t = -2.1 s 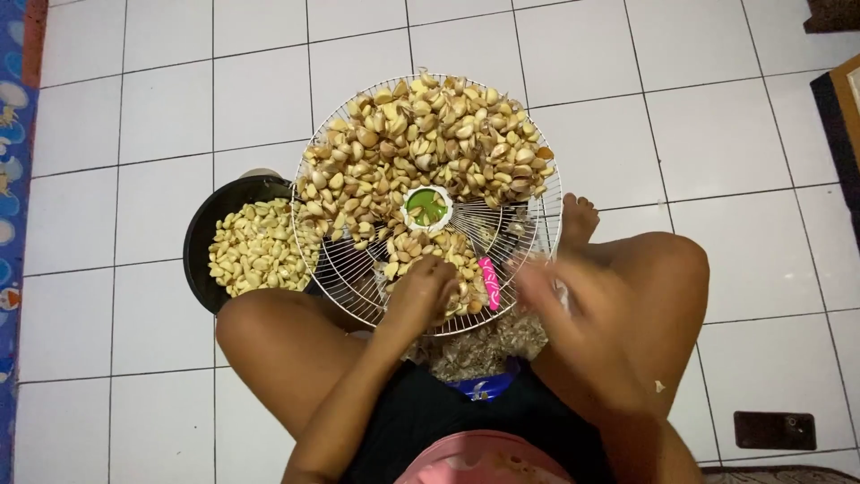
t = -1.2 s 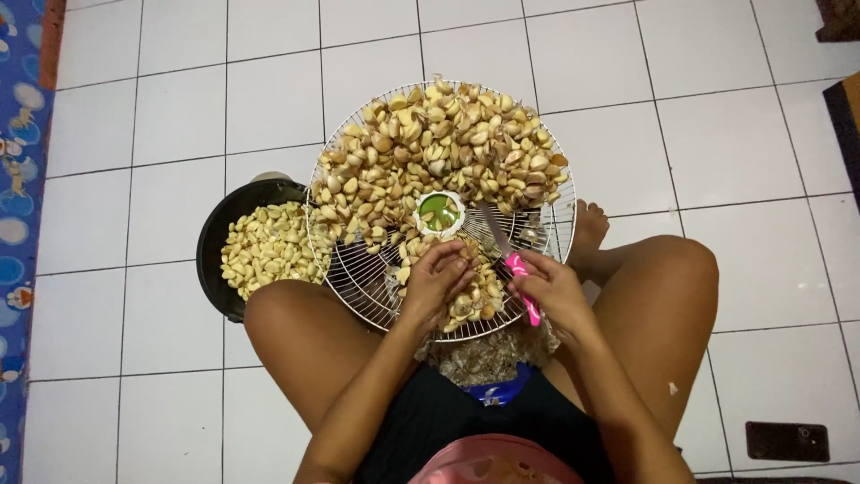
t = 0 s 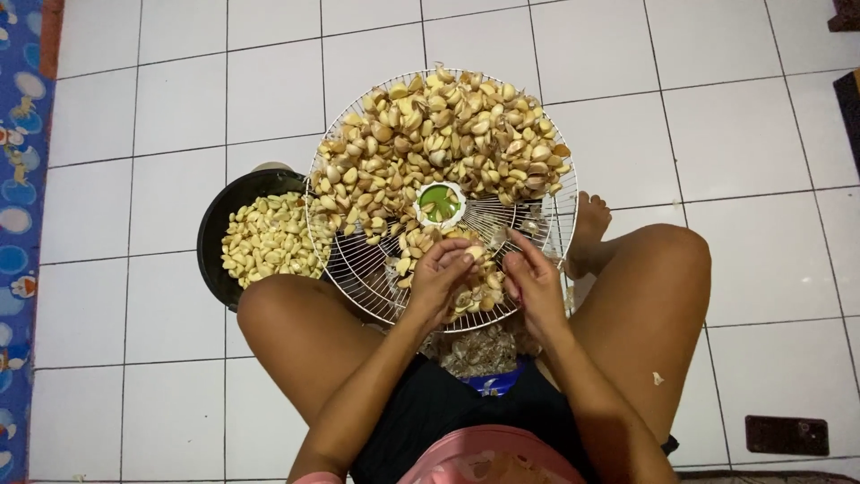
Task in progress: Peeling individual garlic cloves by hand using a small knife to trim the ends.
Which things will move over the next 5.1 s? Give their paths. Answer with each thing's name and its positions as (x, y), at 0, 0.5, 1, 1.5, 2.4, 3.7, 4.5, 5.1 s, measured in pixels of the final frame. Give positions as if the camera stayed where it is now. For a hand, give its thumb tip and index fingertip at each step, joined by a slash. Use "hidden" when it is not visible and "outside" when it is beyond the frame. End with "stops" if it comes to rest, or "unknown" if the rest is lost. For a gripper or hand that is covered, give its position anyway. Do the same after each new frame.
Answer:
small knife with pink handle: (512, 261) (497, 289) (482, 316) (467, 342) (473, 279) (492, 373) (505, 277) (482, 290)
garlic clove: hidden hidden hidden (414, 234) (445, 275) (450, 258) (473, 277) (462, 281)
left hand: (469, 256)/(465, 241) (466, 257)/(467, 248) (434, 240)/(437, 229) (429, 241)/(427, 233) (454, 256)/(454, 258) (447, 251)/(451, 249) (469, 276)/(470, 271) (452, 259)/(456, 256)
right hand: (506, 261)/(504, 234) (488, 270)/(485, 246) (489, 296)/(473, 278) (455, 357)/(445, 332) (470, 291)/(467, 269) (478, 390)/(458, 363) (479, 278)/(480, 270) (468, 288)/(462, 269)

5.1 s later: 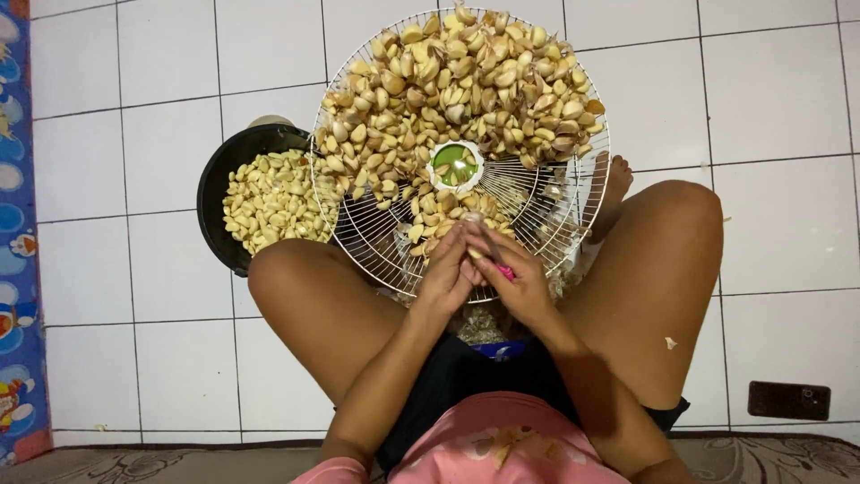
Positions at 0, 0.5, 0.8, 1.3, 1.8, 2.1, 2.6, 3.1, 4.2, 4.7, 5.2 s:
small knife with pink handle: (494, 259) (482, 250) (488, 246) (509, 239) (526, 252) (536, 244) (532, 250) (547, 239) (534, 246) (512, 249) (495, 239)
garlic clove: (473, 250) (465, 253) (476, 252) (495, 241) (496, 247) (499, 240) (503, 244) (514, 234) (497, 249) (484, 248) (478, 253)
left hand: (463, 226)/(467, 223) (466, 231)/(462, 230) (474, 239)/(470, 237) (488, 238)/(491, 231) (488, 238)/(492, 234) (490, 234)/(494, 229) (494, 233)/(498, 230) (507, 252)/(512, 232) (481, 228)/(487, 221) (480, 229)/(491, 216) (479, 234)/(478, 223)
right hand: (481, 258)/(474, 237) (484, 261)/(479, 231) (485, 257)/(483, 234) (509, 252)/(521, 217) (488, 261)/(499, 236) (499, 253)/(504, 231) (494, 259)/(509, 237) (514, 241)/(523, 234) (515, 244)/(512, 237) (495, 253)/(496, 239) (500, 254)/(494, 223)

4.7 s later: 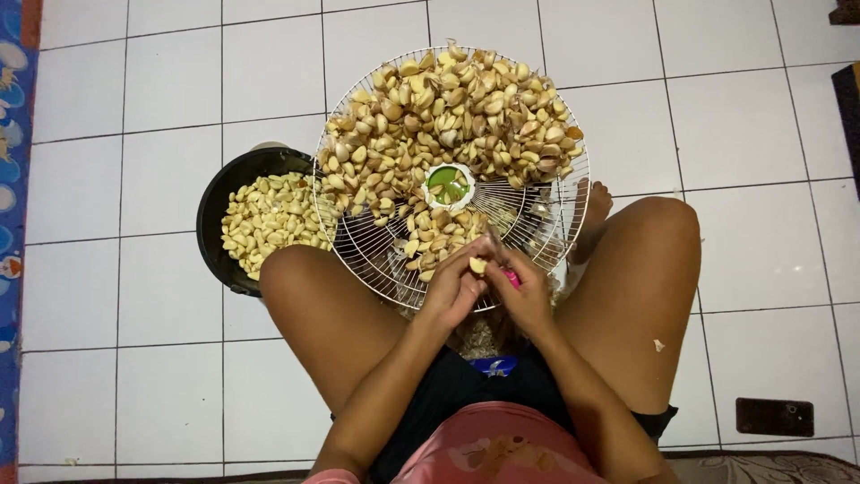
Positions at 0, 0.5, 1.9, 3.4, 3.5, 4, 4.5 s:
small knife with pink handle: (504, 263) (488, 254) hidden (490, 325) (492, 314) (503, 257) (508, 269)
garlic clove: hidden hidden hidden hidden (474, 271) (489, 262) (489, 252)
left hand: (474, 247)/(483, 235) (472, 251)/(472, 242) (481, 250)/(474, 239) (474, 276)/(479, 268) (476, 270)/(477, 262) (487, 256)/(486, 253) (478, 244)/(489, 243)
right hand: (488, 267)/(489, 255) (493, 268)/(487, 239) (501, 263)/(497, 242) (471, 343)/(465, 308) (482, 309)/(478, 274) (505, 272)/(504, 248) (515, 262)/(499, 246)

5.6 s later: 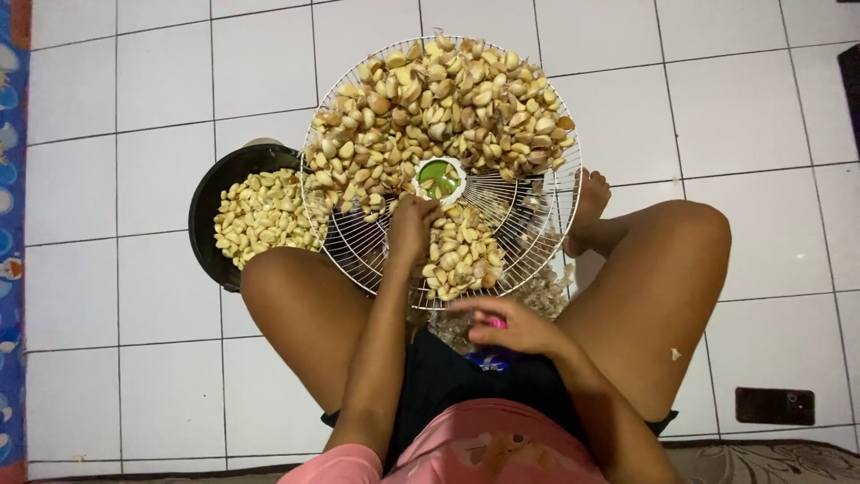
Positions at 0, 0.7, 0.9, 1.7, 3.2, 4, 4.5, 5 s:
small knife with pink handle: (484, 320) (484, 259) (481, 261) (498, 264) (483, 326) (495, 253) (479, 254) (481, 258)
garlic clove: hidden (457, 258) (458, 259) (475, 247) hidden hidden hidden hidden
garlic clove: hidden hidden hidden hidden hidden (485, 248) (468, 253) (464, 252)
left hand: (438, 215)/(441, 205) (454, 235)/(461, 236) (463, 236)/(462, 243) (482, 254)/(475, 230) (476, 214)/(471, 206) (486, 249)/(482, 234) (472, 241)/(464, 233) (473, 246)/(468, 235)
right hand: (467, 340)/(450, 314) (483, 271)/(482, 238) (480, 275)/(477, 246) (504, 257)/(505, 222) (462, 345)/(475, 346) (505, 255)/(496, 230) (487, 269)/(487, 241) (481, 271)/(484, 250)

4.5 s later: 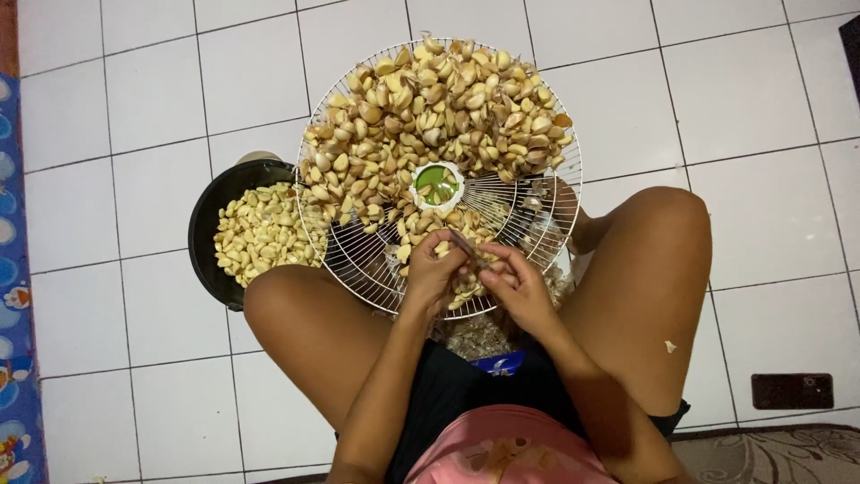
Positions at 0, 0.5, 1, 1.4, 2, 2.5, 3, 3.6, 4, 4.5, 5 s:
small knife with pink handle: (477, 259) (479, 264) (500, 257) (499, 279) (489, 266) (481, 256) (477, 323) (467, 323) (470, 317) (479, 295) (483, 264)
garlic clove: (466, 259) (462, 258) (485, 255) (482, 252) (475, 251) (469, 263) hidden hidden hidden hidden hidden
garlic clove: hidden hidden hidden hidden hidden hidden hidden hidden hidden (432, 242) (453, 254)
left hand: (469, 247)/(461, 239) (471, 252)/(465, 241) (492, 248)/(486, 236) (479, 249)/(473, 239) (475, 256)/(467, 247) (475, 257)/(468, 249) (261, 213)/(270, 219) (392, 223)/(389, 217) (419, 228)/(411, 226) (438, 242)/(433, 236) (440, 236)/(453, 228)
right hand: (485, 275)/(484, 246) (479, 277)/(481, 255) (506, 256)/(500, 247) (496, 261)/(495, 236) (490, 265)/(485, 244) (480, 271)/(483, 245) (468, 338)/(441, 313) (448, 343)/(431, 314) (450, 331)/(433, 303) (459, 296)/(451, 263) (490, 261)/(478, 237)

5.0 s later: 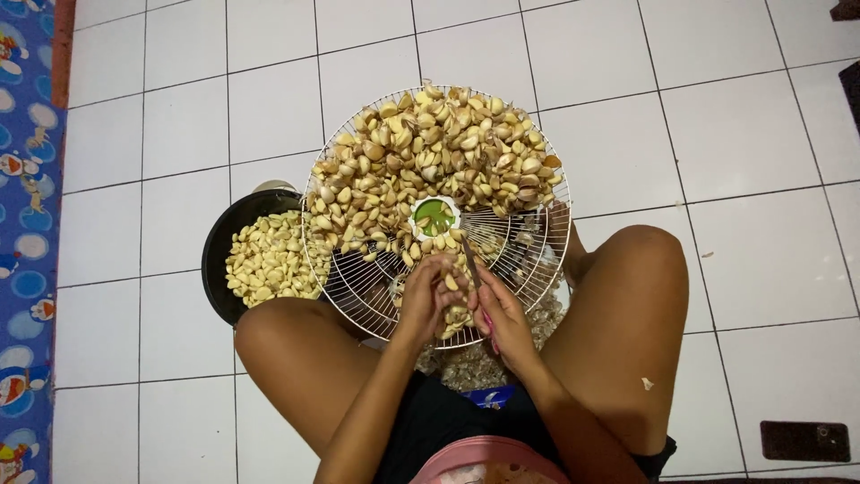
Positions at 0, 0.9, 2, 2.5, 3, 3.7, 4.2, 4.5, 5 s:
small knife with pink handle: (480, 292) (470, 285) (506, 284) (478, 348) (488, 280) (496, 278) (501, 277) (480, 367) (488, 287)
garlic clove: (451, 281) (458, 286) (476, 277) (462, 272) (478, 268) (474, 276) (450, 267) hidden hidden
left hand: (440, 263)/(453, 255) (463, 270)/(463, 274) (464, 269)/(468, 252) (465, 273)/(460, 256) (468, 278)/(470, 259) (470, 275)/(461, 269) (460, 267)/(459, 253) (467, 224)/(463, 220) (460, 252)/(475, 248)
right hand: (486, 289)/(476, 266) (466, 298)/(470, 268) (509, 274)/(492, 259) (461, 363)/(457, 343) (493, 290)/(491, 262) (485, 286)/(480, 269) (498, 290)/(501, 265) (467, 392)/(452, 369) (485, 301)/(482, 264)

